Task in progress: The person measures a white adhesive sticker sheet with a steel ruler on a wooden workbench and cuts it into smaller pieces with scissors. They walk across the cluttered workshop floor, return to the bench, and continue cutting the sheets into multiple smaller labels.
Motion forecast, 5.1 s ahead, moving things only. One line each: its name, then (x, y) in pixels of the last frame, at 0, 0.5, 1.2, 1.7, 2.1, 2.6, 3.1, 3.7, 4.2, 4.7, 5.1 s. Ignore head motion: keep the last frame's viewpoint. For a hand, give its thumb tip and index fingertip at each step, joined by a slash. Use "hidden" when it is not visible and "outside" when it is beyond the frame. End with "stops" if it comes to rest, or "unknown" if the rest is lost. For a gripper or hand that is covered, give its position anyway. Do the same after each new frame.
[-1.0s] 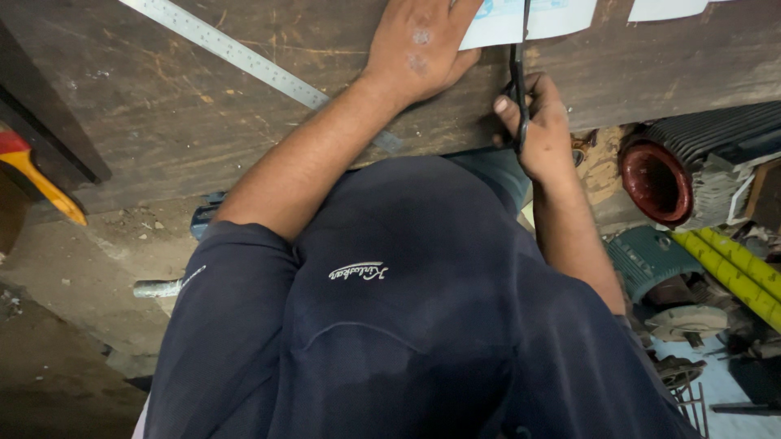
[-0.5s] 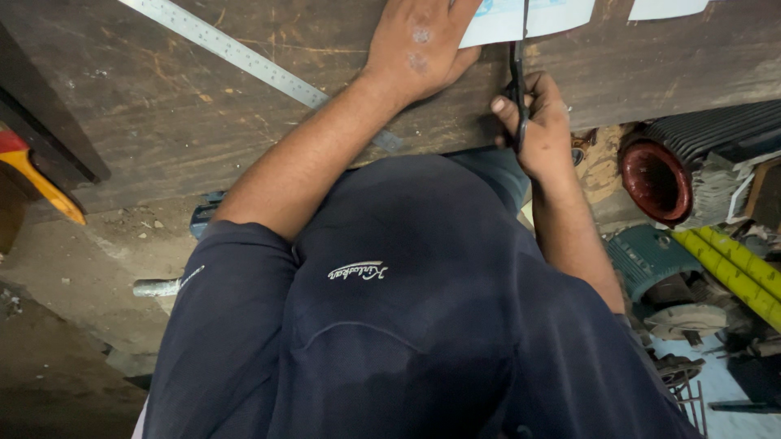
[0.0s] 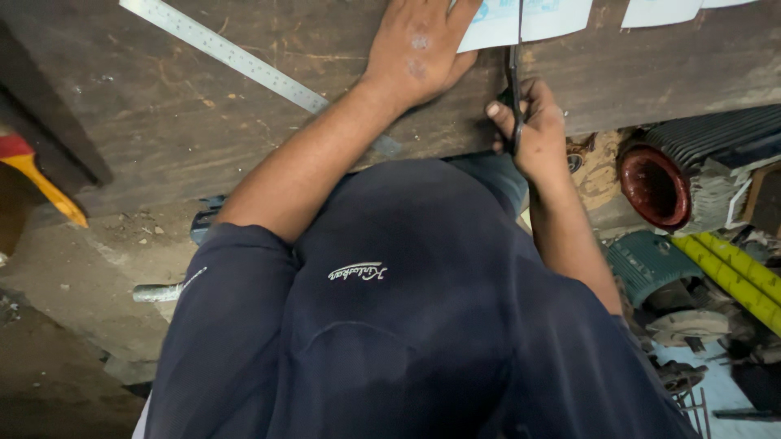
black-handled scissors: (514, 69) (524, 41) (514, 36) (517, 40) (584, 31) (720, 91) outside outside outside outside outside
white sticker sheet with blue print: (491, 24) (491, 24) (491, 24) (491, 24) (491, 24) outside outside outside stops
white sticker sheet with blue print: (555, 18) (555, 18) (555, 18) (555, 18) (555, 18) (555, 18) (555, 18) (555, 18) (555, 18) outside outside
white sticker sheet with blue print: (661, 12) (661, 12) (661, 12) (661, 12) (661, 12) (661, 12) (661, 12) outside outside outside outside
white sticker sheet with blue print: (729, 4) (729, 4) (729, 4) (729, 4) (729, 4) (729, 4) (729, 4) (729, 4) (729, 4) (729, 4) outside
left hand: (469, 50)/outside (473, 48)/outside (476, 46)/outside (477, 46)/outside (473, 38)/outside (469, 32)/outside outside outside (597, 5)/outside (543, 17)/outside (600, 33)/outside
right hand: (490, 105)/(511, 106) (505, 54)/(518, 59) (503, 55)/(520, 56) (501, 52)/(520, 58) (542, 34)/(539, 36) (615, 87)/(632, 86) (681, 54)/(739, 36) (679, 48)/(723, 16) (678, 55)/(714, 44) (691, 26)/outside outside

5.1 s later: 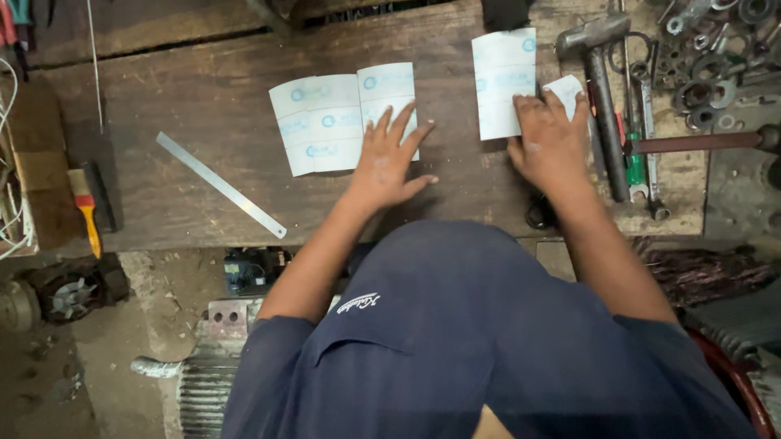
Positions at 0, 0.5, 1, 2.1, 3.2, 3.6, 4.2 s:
black-handled scissors: (539, 212) (539, 212) (539, 212) (539, 212) (492, 171) (485, 177) (478, 172)
white sticker sheet with blue print: (505, 84) (455, 137) (445, 147) (461, 137) (429, 85) (426, 91) (441, 97)
left hand: (432, 180)/(426, 120) (433, 137)/(431, 131) (420, 173)/(429, 151) (444, 147)/(447, 154) (431, 107)/(432, 87) (431, 111)/(435, 92) (444, 118)/(451, 109)
right hand: (513, 142)/(520, 97) (496, 178)/(484, 158) (488, 155)/(488, 125) (509, 149)/(520, 125) (507, 223)/(483, 198) (486, 242)/(481, 193) (471, 236)/(475, 187)

